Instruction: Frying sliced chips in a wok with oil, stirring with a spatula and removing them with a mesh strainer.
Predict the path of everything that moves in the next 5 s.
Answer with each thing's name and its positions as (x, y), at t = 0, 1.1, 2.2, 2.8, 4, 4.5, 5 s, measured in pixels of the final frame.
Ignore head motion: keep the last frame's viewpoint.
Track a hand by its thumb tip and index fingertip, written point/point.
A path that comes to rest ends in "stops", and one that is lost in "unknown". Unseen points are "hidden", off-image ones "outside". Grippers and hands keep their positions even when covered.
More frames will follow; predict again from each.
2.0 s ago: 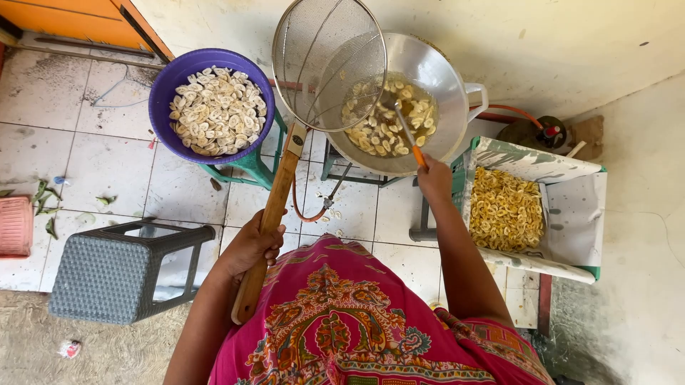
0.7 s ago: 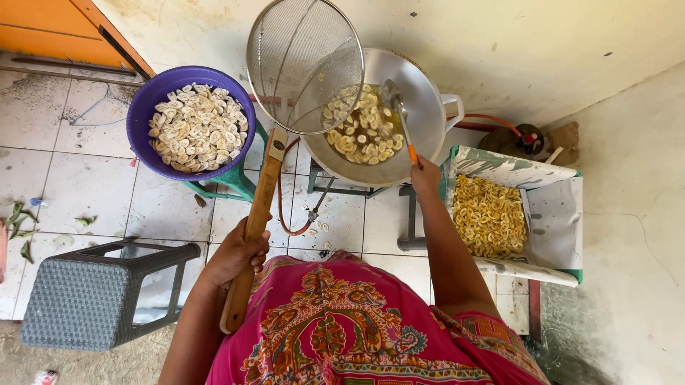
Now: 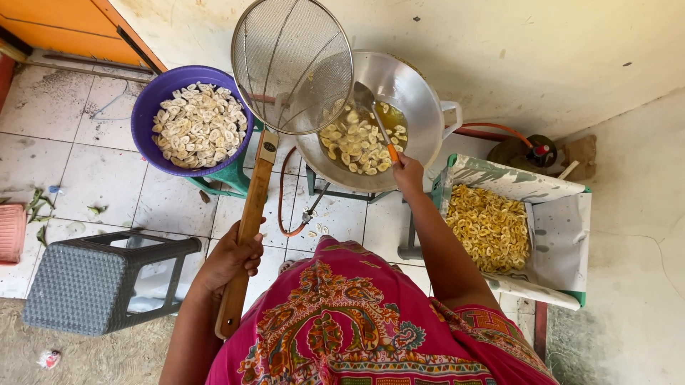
mesh strainer with wooden handle: (292, 68) (284, 78) (291, 80) (285, 74) (292, 69) (287, 70) (275, 71)
metal spatula with orange handle: (379, 122) (366, 157) (366, 157) (378, 131) (382, 129) (364, 134) (363, 126)
left hand: (263, 236)/(265, 224) (254, 245)/(255, 233) (251, 241)/(254, 229) (249, 238)/(252, 227) (251, 231)/(254, 221) (248, 233)/(250, 223) (241, 236)/(244, 227)
right hand: (394, 163)/(398, 153) (392, 198)/(394, 188) (386, 196)/(390, 187) (385, 172)/(391, 162) (394, 170)/(400, 164) (377, 165)/(381, 161) (375, 160)/(380, 152)

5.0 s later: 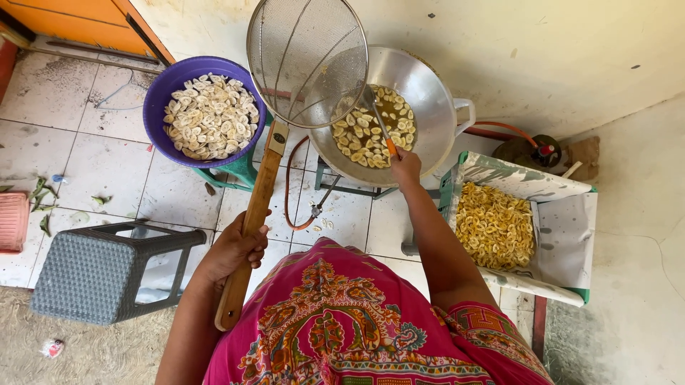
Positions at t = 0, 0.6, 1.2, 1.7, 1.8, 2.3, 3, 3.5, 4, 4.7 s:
mesh strainer with wooden handle: (307, 63) (306, 66) (305, 70) (307, 71) (309, 71) (315, 69) (307, 68) (319, 71) (340, 89) (354, 86)
metal spatula with orange handle: (380, 121) (374, 131) (374, 136) (388, 135) (395, 133) (390, 130) (412, 113) (409, 119) (415, 125) (432, 145)
left hand: (270, 226)/(270, 217) (269, 230)/(269, 221) (266, 238)/(267, 229) (269, 240)/(270, 231) (269, 240)/(268, 230) (272, 238)/(272, 229) (265, 238)/(266, 228) (272, 238)/(272, 229) (293, 224)/(291, 217) (312, 201)/(308, 201)
right hand: (392, 155)/(396, 147) (388, 164)/(391, 154) (384, 171)/(388, 159) (402, 173)/(405, 162) (405, 172)/(409, 162) (401, 165)/(406, 155) (425, 152)/(429, 144) (423, 164)/(427, 153) (434, 172)/(437, 164) (444, 192)/(449, 182)

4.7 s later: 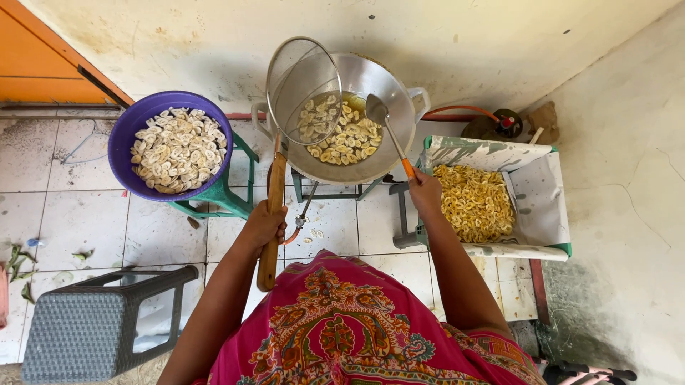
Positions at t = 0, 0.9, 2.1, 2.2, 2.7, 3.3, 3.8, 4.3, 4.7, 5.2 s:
mesh strainer with wooden handle: (304, 93) (269, 97) (244, 102) (245, 101) (250, 102) (249, 101) (256, 100) (247, 96) (253, 88) (252, 91)
metal spatula with orange handle: (392, 136) (388, 128) (381, 132) (381, 143) (380, 150) (394, 137) (364, 131) (377, 141) (357, 149) (361, 117)
left hand: (285, 209)/(283, 209) (252, 249)/(254, 245) (240, 261)/(243, 252) (241, 260)/(244, 251) (244, 259)/(247, 250) (243, 258)/(246, 249) (244, 254)/(248, 247) (241, 249)/(244, 242) stops
right hand: (411, 177)/(415, 168) (397, 167)/(402, 155) (396, 168)/(401, 159) (394, 176)/(398, 166) (396, 189)/(400, 177) (409, 181)/(413, 169) (383, 168)/(386, 158) (401, 174)/(403, 167) (382, 180)/(384, 173) (376, 148)/(381, 136)

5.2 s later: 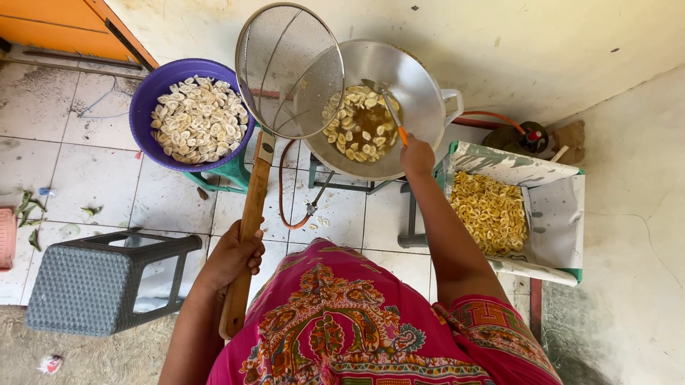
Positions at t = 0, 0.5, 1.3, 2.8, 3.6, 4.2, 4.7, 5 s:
mesh strainer with wooden handle: (290, 73) (287, 80) (300, 85) (290, 60) (294, 57) (291, 51) (281, 54) (281, 55)
metal spatula with orange handle: (392, 111) (360, 150) (381, 152) (402, 138) (392, 148) (376, 111) (360, 154) (387, 180)
left hand: (263, 232)/(265, 224) (261, 238)/(264, 230) (266, 239)/(269, 231) (280, 245)/(274, 221) (280, 241)/(274, 217) (272, 248)/(265, 222) (259, 238)/(252, 214) (250, 232)/(247, 208)
right hand: (403, 145)/(409, 134) (391, 190)/(392, 175) (401, 194)/(405, 182) (416, 179)/(422, 170) (410, 183)/(412, 181) (381, 147)/(388, 137) (390, 195)/(390, 180) (412, 224)/(414, 208)

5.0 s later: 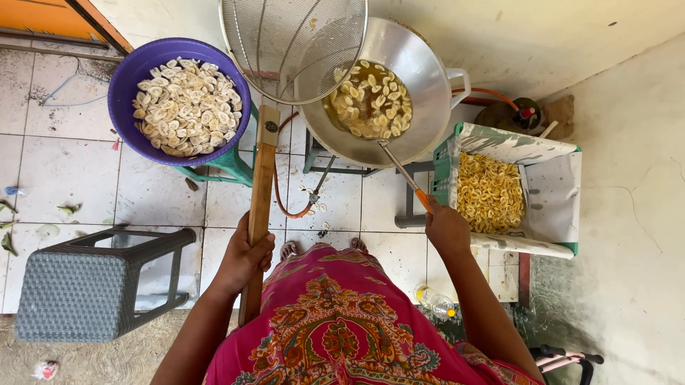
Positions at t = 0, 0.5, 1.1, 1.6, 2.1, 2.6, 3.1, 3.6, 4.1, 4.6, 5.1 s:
mesh strainer with wooden handle: (293, 41) (306, 46) (305, 52) (304, 49) (303, 45) (284, 38) (276, 36) (293, 38) (303, 43) (302, 39) (312, 34)
metal spatula with orange handle: (401, 171) (381, 146) (375, 148) (403, 172) (395, 135) (422, 111) (367, 106) (376, 152) (378, 160) (400, 146) (419, 120)
left hand: (271, 237)/(262, 210) (260, 248)/(254, 220) (259, 253)/(255, 225) (261, 248)/(258, 221) (258, 251)/(252, 222) (250, 247)/(245, 220) (248, 244)/(242, 217) (256, 237)/(251, 211) (260, 243)/(254, 216) (266, 243)/(259, 215) (291, 243)/(281, 215)
right hand: (429, 215)/(430, 198) (399, 187)/(402, 173) (396, 190)/(400, 174) (429, 216)/(428, 201) (408, 177)/(413, 165) (428, 148)/(431, 146) (378, 145)/(381, 136) (410, 194)/(409, 177) (399, 201)/(400, 186) (415, 193)/(420, 181) (423, 157)/(428, 148)

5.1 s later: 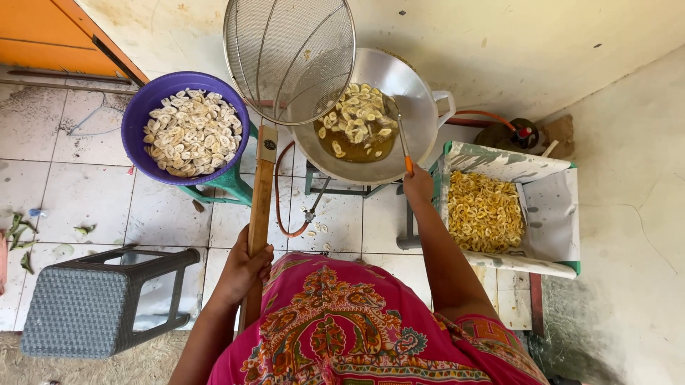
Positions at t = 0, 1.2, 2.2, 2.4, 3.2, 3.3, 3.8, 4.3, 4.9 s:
mesh strainer with wooden handle: (289, 58) (280, 59) (288, 65) (292, 69) (306, 69) (305, 69) (294, 70) stops
metal spatula with orange handle: (402, 136) (395, 147) (362, 145) (379, 161) (393, 161) (390, 153) (424, 126) (391, 144) (366, 148)
left hand: (270, 249)/(263, 223) (284, 246)/(272, 224) (283, 248)/(273, 226) (284, 247)/(274, 224) (288, 248)/(277, 223) (288, 249)/(277, 224) (284, 253)/(271, 229) stops
right hand: (407, 171)/(413, 163) (415, 185)/(416, 174) (386, 176)/(383, 161) (412, 192)/(406, 175) (418, 195)/(416, 179) (413, 188)/(413, 172) (434, 160)/(438, 156) (413, 183)/(415, 175) (387, 182)/(389, 172)

